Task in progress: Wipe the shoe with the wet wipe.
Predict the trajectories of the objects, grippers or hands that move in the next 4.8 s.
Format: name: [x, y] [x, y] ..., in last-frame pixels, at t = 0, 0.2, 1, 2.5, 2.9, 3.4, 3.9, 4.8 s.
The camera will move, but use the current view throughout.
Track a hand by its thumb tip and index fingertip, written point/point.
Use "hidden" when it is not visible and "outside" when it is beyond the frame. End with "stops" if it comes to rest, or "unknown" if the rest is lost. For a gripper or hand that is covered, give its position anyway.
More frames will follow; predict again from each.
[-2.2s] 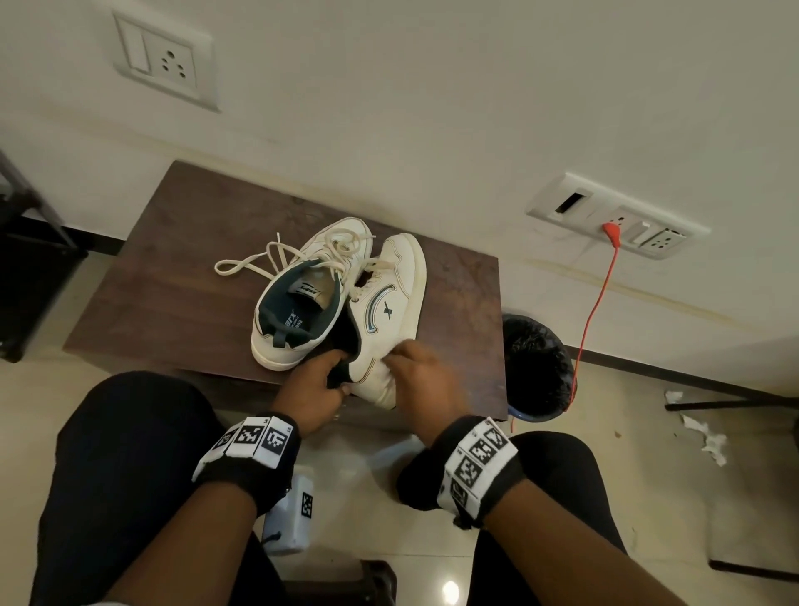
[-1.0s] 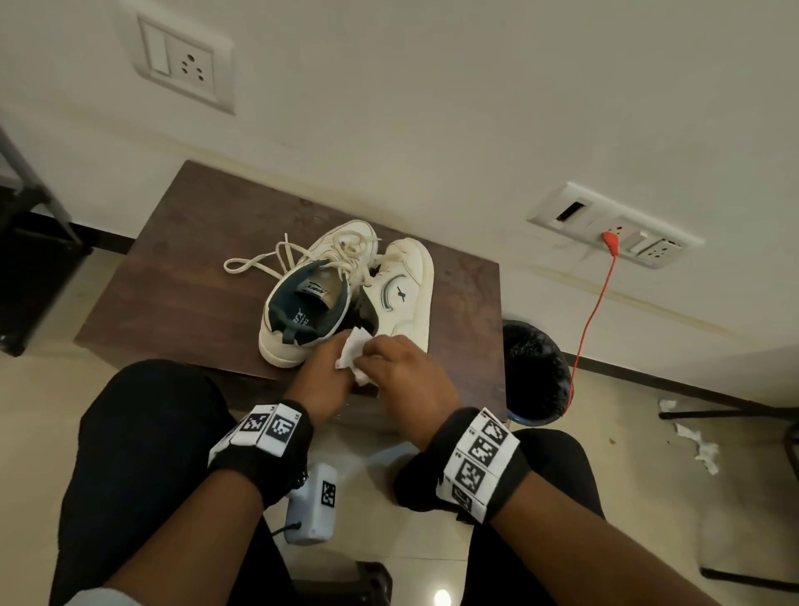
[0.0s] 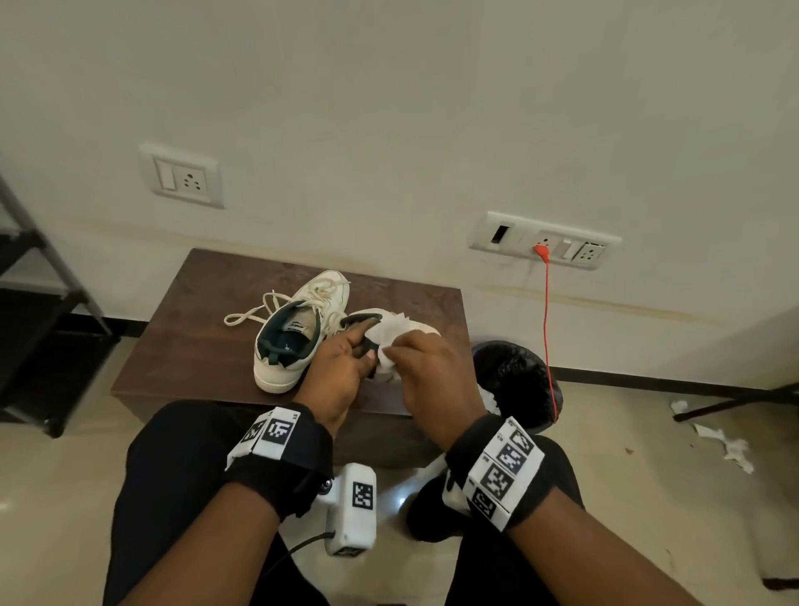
white sneaker with green lining: [381, 344] [386, 358] [387, 366] [374, 355] [365, 355] [364, 350] [386, 341] [387, 380]
white wet wipe: [390, 332] [408, 310] [393, 338] [414, 317] [398, 325] [404, 313] [420, 292] [414, 300]
left hand: [381, 355]/[394, 318] [389, 362]/[409, 327] [374, 356]/[389, 312] [340, 323]/[350, 298] [335, 316]/[349, 291] [329, 314]/[343, 287] [364, 313]/[374, 333] [367, 310]/[382, 318]
right hand: [398, 369]/[388, 365] [421, 344]/[404, 333] [398, 378]/[384, 375] [428, 326]/[411, 315] [415, 353]/[396, 340] [416, 329]/[398, 321] [432, 328]/[417, 314] [425, 336]/[413, 322]

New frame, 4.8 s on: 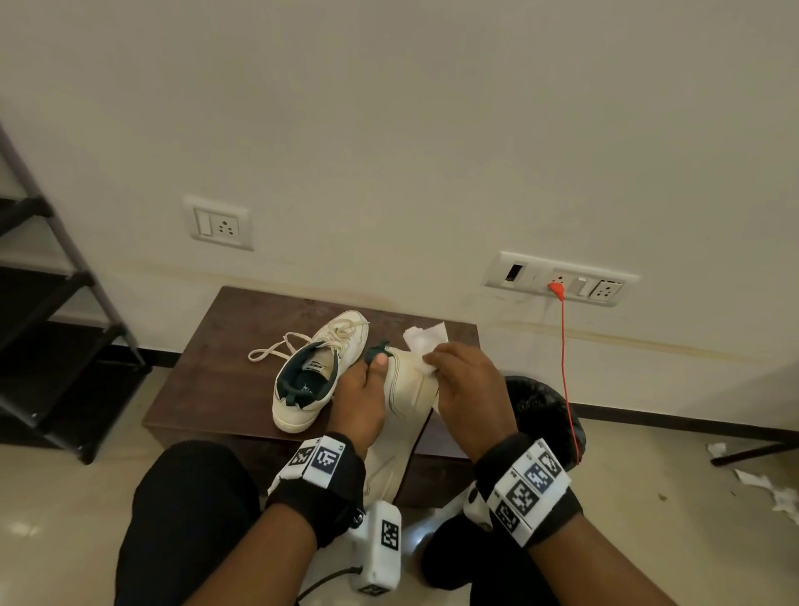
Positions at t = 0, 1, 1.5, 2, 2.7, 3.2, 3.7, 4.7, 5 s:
white sneaker with green lining: [399, 419] [384, 442] [381, 443] [374, 433] [372, 428] [375, 425] [386, 427] [377, 427] [380, 428]
white wet wipe: [426, 341] [411, 369] [392, 411] [385, 408] [378, 400] [376, 360] [384, 363] [367, 378] [372, 415]
left hand: [382, 351]/[396, 358] [381, 392]/[389, 378] [371, 391]/[383, 375] [354, 418]/[380, 372] [357, 407]/[386, 368] [369, 395]/[390, 367] [364, 360]/[394, 363] [355, 354]/[379, 371] [354, 359]/[388, 372]
right hand: [437, 376]/[425, 362] [419, 391]/[408, 379] [403, 428]/[389, 418] [392, 416]/[382, 408] [388, 406]/[375, 398] [385, 362]/[373, 356] [394, 380]/[383, 374] [382, 398]/[368, 393] [388, 429]/[372, 421]

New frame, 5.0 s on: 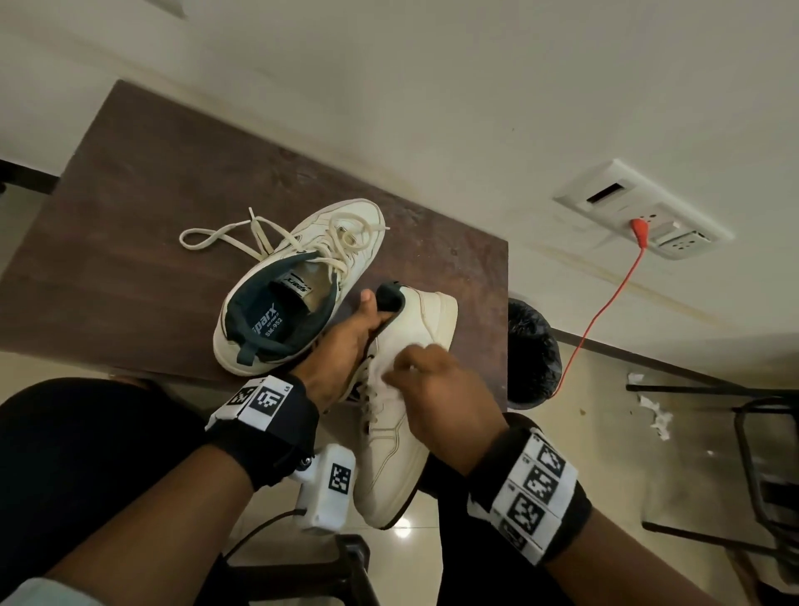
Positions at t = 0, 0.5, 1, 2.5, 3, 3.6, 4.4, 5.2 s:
white sneaker with green lining: [397, 402] [392, 388] [399, 374] [416, 355] [417, 360] [417, 358] [414, 345] [418, 342]
white wet wipe: [387, 381] [388, 376] [418, 347] [422, 388] [429, 332] [414, 314] [440, 355] [441, 436]
left hand: [369, 292]/[414, 317] [386, 328]/[403, 308] [389, 314]/[401, 284] [405, 298]/[412, 271] [402, 316]/[406, 308] [400, 308]/[415, 300] [394, 302]/[396, 295] [397, 294]/[396, 285]
right hand: [409, 407]/[388, 391] [410, 401]/[391, 387] [432, 366]/[413, 355] [441, 396]/[418, 387] [441, 355]/[422, 343] [431, 325]/[414, 314] [451, 365]/[435, 359] [443, 408]/[424, 396]

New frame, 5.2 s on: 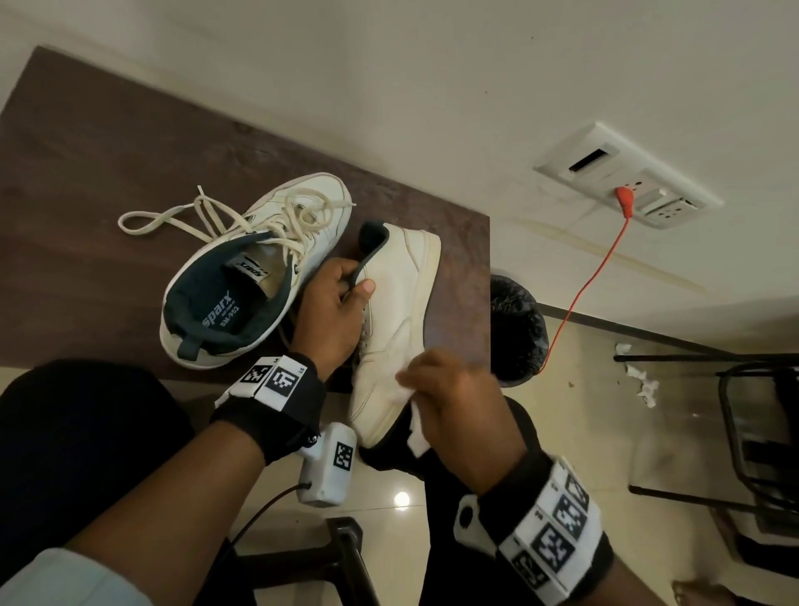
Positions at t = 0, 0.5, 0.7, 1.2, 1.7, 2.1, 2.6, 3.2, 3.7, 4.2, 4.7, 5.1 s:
white sneaker with green lining: [392, 327] [399, 307] [399, 309] [401, 308] [404, 305] [398, 303] [394, 305] [398, 305] [429, 319] [434, 328] [434, 328] [416, 323]
white wet wipe: [416, 425] [426, 322] [428, 337] [402, 301] [392, 360] [389, 362] [438, 339] [430, 336] [465, 387] [457, 395] [453, 385] [456, 399]
left hand: [367, 278]/[365, 267] [375, 300]/[364, 251] [377, 307]/[371, 289] [377, 301]/[371, 294] [389, 302]/[377, 298] [376, 296]/[375, 291] [368, 295]/[373, 284] [376, 295]/[371, 292] [425, 295]/[416, 293] [439, 310]/[434, 284] [446, 354]/[425, 305] [419, 308]/[403, 302]
right hand: [418, 396]/[397, 385] [443, 312]/[427, 300] [439, 331]/[423, 319] [423, 304]/[399, 294] [412, 364]/[401, 375] [418, 391]/[402, 388] [448, 316]/[430, 309] [441, 335]/[426, 325] [478, 381]/[463, 365] [462, 393]/[458, 379] [463, 388]/[458, 373] [467, 417]/[455, 401]

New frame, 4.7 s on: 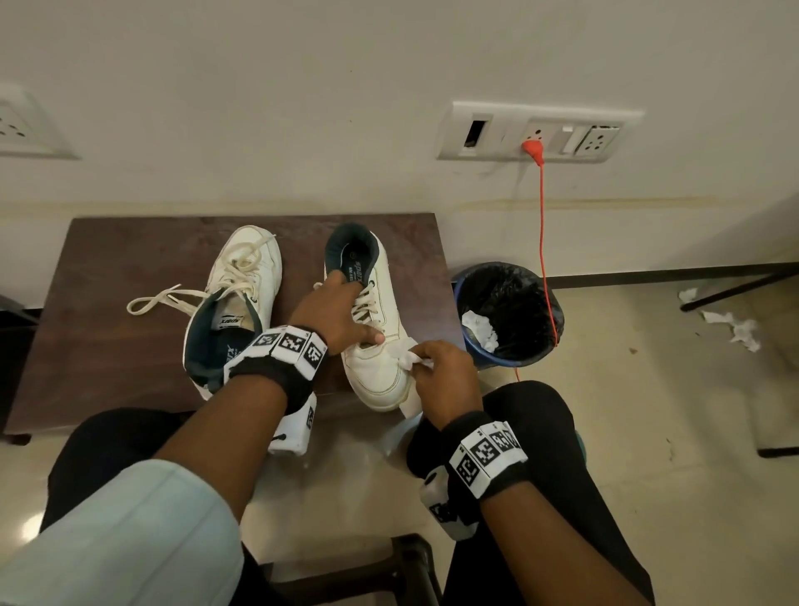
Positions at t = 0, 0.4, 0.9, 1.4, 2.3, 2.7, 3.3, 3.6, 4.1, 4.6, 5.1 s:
white sneaker with green lining: [371, 317] [354, 318] [347, 320] [346, 309] [335, 290] [338, 282] [356, 267] [342, 299] [336, 299] [338, 308] [337, 309]
white wet wipe: [406, 362] [395, 370] [386, 344] [379, 296] [382, 297] [372, 279] [399, 301] [413, 319] [373, 338] [382, 326] [364, 342]
white sneaker with green lining and loose laces: [233, 312] [233, 312] [233, 312] [233, 312] [233, 312] [233, 312] [233, 312] [224, 324] [212, 316] stops
left hand: [385, 336]/[360, 301] [349, 304]/[340, 305] [331, 299]/[330, 291] [321, 279]/[323, 288] [309, 264]/[309, 280] [306, 257]/[310, 284] [335, 241]/[323, 272] [349, 278]/[319, 290] [358, 286]/[331, 294] [359, 320]/[340, 298] [337, 335]/[332, 289]
right hand: [415, 363]/[409, 351] [409, 383]/[394, 372] [408, 358]/[388, 348] [405, 311]/[389, 301] [388, 316]/[377, 303] [395, 279]/[385, 268] [409, 298]/[403, 277] [422, 318]/[417, 296] [389, 373]/[374, 359] [397, 351]/[385, 340] [378, 373]/[359, 354]

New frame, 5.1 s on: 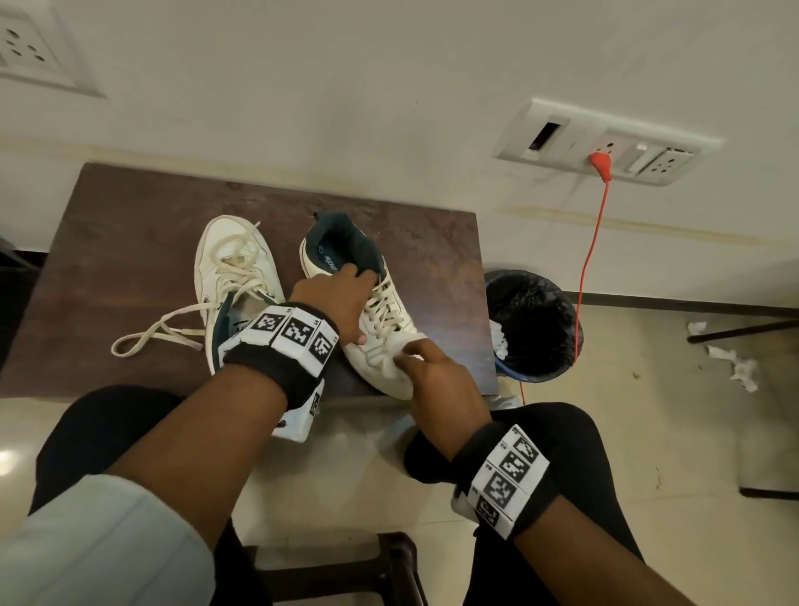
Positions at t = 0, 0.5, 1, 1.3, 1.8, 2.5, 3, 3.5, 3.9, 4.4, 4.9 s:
white sneaker with green lining: [372, 307] [368, 307] [375, 307] [379, 319] [388, 330] [378, 313] [377, 326] stops
white wet wipe: [399, 349] [396, 353] [426, 335] [437, 338] [425, 323] [379, 314] [441, 312] [386, 338] [428, 334] [458, 318] [471, 319]
white sneaker with green lining and loose laces: [240, 296] [240, 296] [240, 296] [232, 305] [223, 326] [218, 334] stops
left hand: [370, 337]/[368, 285] [381, 323]/[368, 294] [392, 321]/[370, 299] [400, 325]/[374, 312] [403, 301]/[372, 305] [362, 297]/[346, 290] [394, 311]/[353, 296] [394, 308]/[354, 293] [395, 305]/[354, 296] [386, 294]/[352, 298] [390, 299]/[353, 301]
right hand: [411, 385]/[392, 361] [402, 384]/[396, 369] [428, 339]/[420, 327] [443, 349]/[433, 339] [439, 348]/[431, 322] [376, 354]/[364, 337] [439, 342]/[431, 328] [393, 368]/[389, 355] [435, 340]/[433, 319] [466, 335]/[460, 320] [481, 321]/[477, 306]

